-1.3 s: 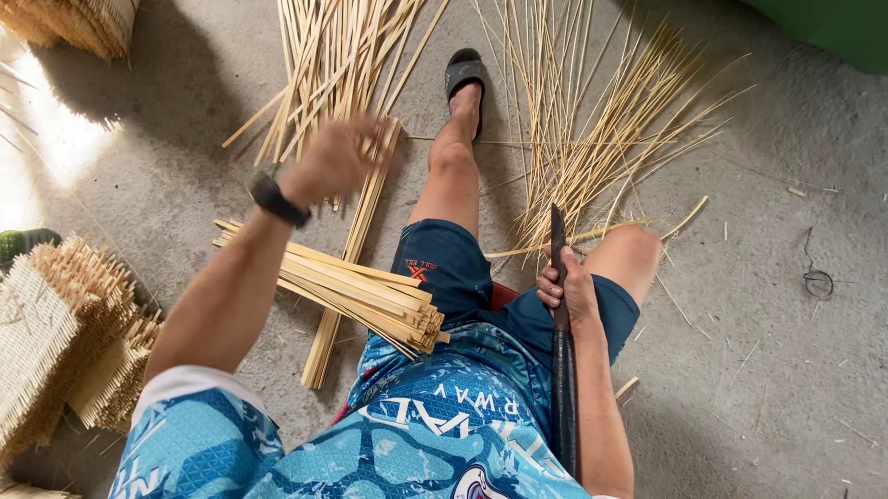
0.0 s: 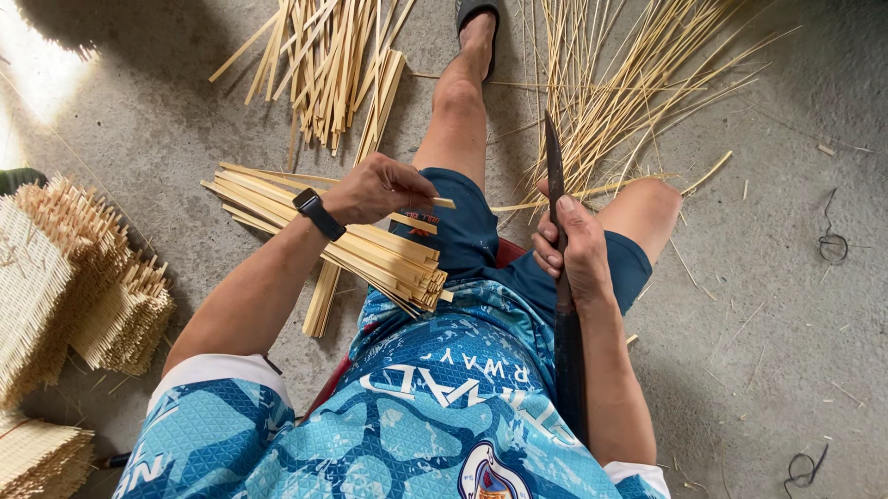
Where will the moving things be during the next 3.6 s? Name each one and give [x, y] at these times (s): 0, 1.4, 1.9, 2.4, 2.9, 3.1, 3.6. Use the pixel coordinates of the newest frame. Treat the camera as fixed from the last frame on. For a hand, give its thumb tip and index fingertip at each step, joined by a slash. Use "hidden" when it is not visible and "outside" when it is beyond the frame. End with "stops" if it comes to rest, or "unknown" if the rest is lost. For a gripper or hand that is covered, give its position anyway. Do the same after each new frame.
long knife with black handle: [565, 277] [555, 226] [550, 219] [558, 211] [545, 217] [540, 221] [528, 214]
flat bamboo strip: [347, 184] [471, 81] [466, 81] [451, 97] [454, 115] [458, 120] [461, 99]
left hand: [442, 205]/[453, 192] [519, 123]/[528, 99] [513, 122]/[520, 100] [522, 113]/[535, 88] [518, 102]/[523, 84] [523, 97]/[527, 81] [484, 98]/[491, 78]
right hand: [564, 197]/[538, 185] [562, 173]/[535, 107] [548, 162]/[533, 105] [561, 145]/[538, 117] [551, 146]/[530, 88] [543, 133]/[521, 117] [533, 111]/[514, 155]

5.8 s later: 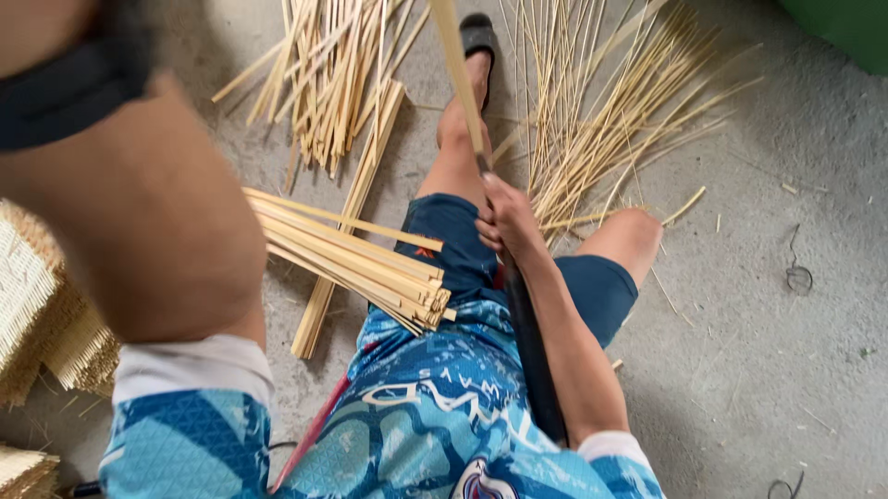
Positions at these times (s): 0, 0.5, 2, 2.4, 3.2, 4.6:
long knife with black handle: [509, 263] [574, 291] [562, 249] [553, 243] [546, 245] [507, 225]
flat bamboo strip: [340, 219] [340, 219] [477, 119] [475, 139] [474, 143] [563, 37]
right hand: [483, 160]/[484, 193] [585, 195]/[558, 201] [573, 200]/[543, 139] [559, 201]/[537, 134] [549, 196]/[527, 144] [502, 148]/[479, 120]

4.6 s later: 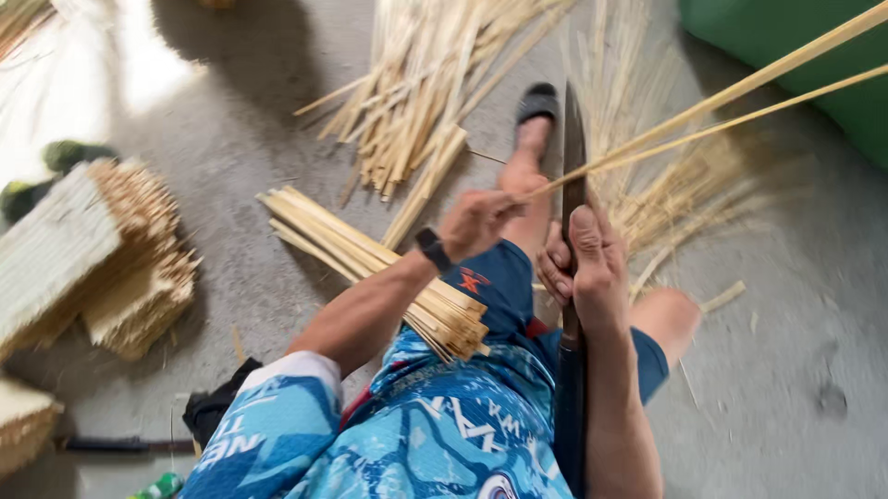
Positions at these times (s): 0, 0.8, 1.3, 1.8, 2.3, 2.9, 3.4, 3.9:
long knife with black handle: [572, 291] [523, 270] [551, 320] [583, 351] [587, 362] [580, 349] [576, 338] [585, 310]
flat bamboo strip: [652, 134] outside [597, 99] [531, 121] hidden hidden hidden hidden
flat bamboo strip: hidden hidden hidden hidden hidden [375, 240] [438, 193] [513, 169]
left hand: [539, 194]/[548, 189] outside [585, 128]/[600, 108] [540, 144]/[547, 130] [460, 199]/[441, 154] [474, 302]/[483, 294] [533, 247]/[551, 234] [554, 216]/[566, 204]
right hand: [582, 220]/[564, 191] [514, 177]/[499, 192] [552, 211]/[536, 240] [597, 252]/[584, 278] [607, 271]/[592, 291] [597, 268]/[573, 256] [593, 278]/[567, 241] [599, 263]/[576, 204]

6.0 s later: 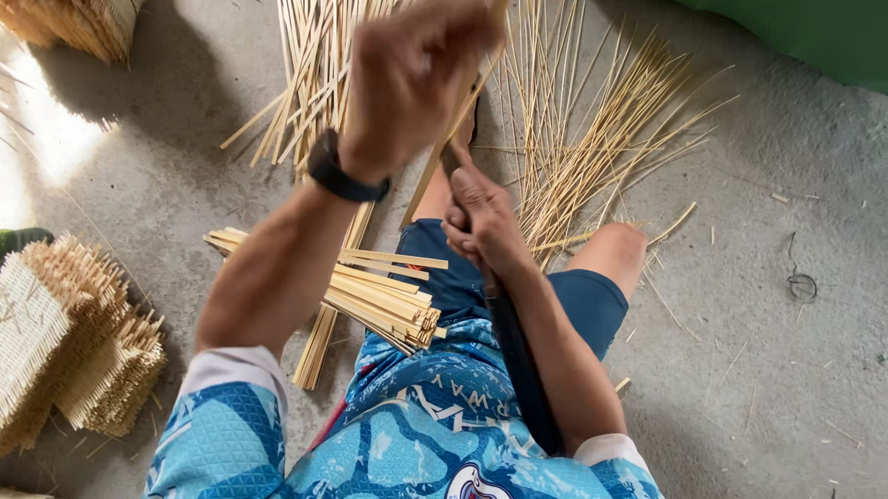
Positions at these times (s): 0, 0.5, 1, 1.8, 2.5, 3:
long knife with black handle: [490, 284] [494, 278] [547, 308] [531, 261] [505, 253] [510, 245]
flat bamboo strip: [465, 104] [485, 106] hidden hidden hidden hidden
flat bamboo strip: [347, 254] [347, 254] [347, 254] [404, 144] [427, 149] [433, 151]
left hand: [475, 18]/[477, 24] [496, 100]/[499, 95] [373, 65]/[331, 3] [448, 154]/[454, 147] [458, 163]/[468, 143] [465, 166]/[475, 149]
right hand: [456, 177]/[445, 187] [469, 184]/[452, 187] [542, 207]/[536, 232] [543, 194]/[506, 161] [500, 201]/[480, 146] [520, 193]/[476, 193]

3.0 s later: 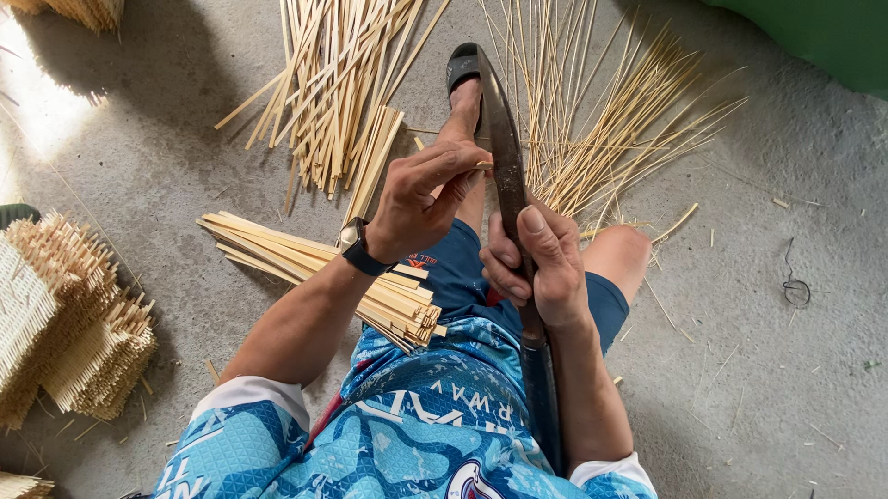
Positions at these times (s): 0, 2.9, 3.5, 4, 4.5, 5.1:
long knife with black handle: [524, 263] [494, 286] [515, 289] [556, 323] [544, 302] [524, 248]
flat bamboo strip: [444, 157] [495, 77] hidden hidden hidden hidden
flat bamboo strip: hidden hidden hidden [327, 243] [333, 241] [419, 152]
left hand: [477, 174]/[489, 159] [498, 65]/[497, 61] unknown
right hand: [538, 211]/[491, 207] [472, 193]/[456, 160] [498, 204]/[489, 197] [552, 227]/[548, 249] [536, 217]/[519, 210] [528, 204]/[507, 149]

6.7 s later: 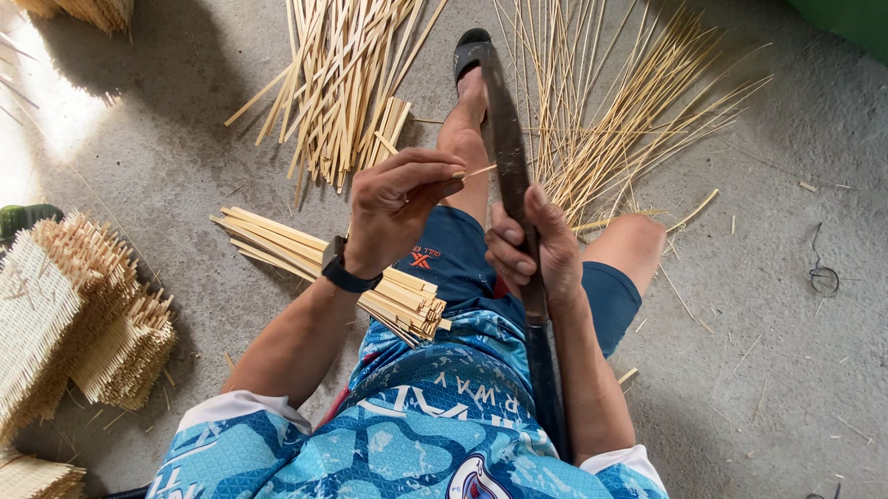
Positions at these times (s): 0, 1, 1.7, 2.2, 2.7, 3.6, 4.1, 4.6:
long knife with black handle: [527, 263] [500, 283] [529, 300] [533, 321] [540, 316] [530, 329] [516, 327] [570, 327]
flat bamboo strip: [423, 173] [492, 104] [405, 133] [366, 146] [568, 224] [471, 243] [486, 236] [493, 239]
left hand: [454, 183]/[460, 170] [502, 126]/[499, 111] unknown
right hand: [540, 185]/[505, 193] [473, 193]/[452, 158] [503, 172]/[499, 157] [508, 261]/[492, 224] [545, 237]/[510, 233] [536, 248]/[509, 276] [512, 246]/[492, 263] [568, 241]/[537, 253]

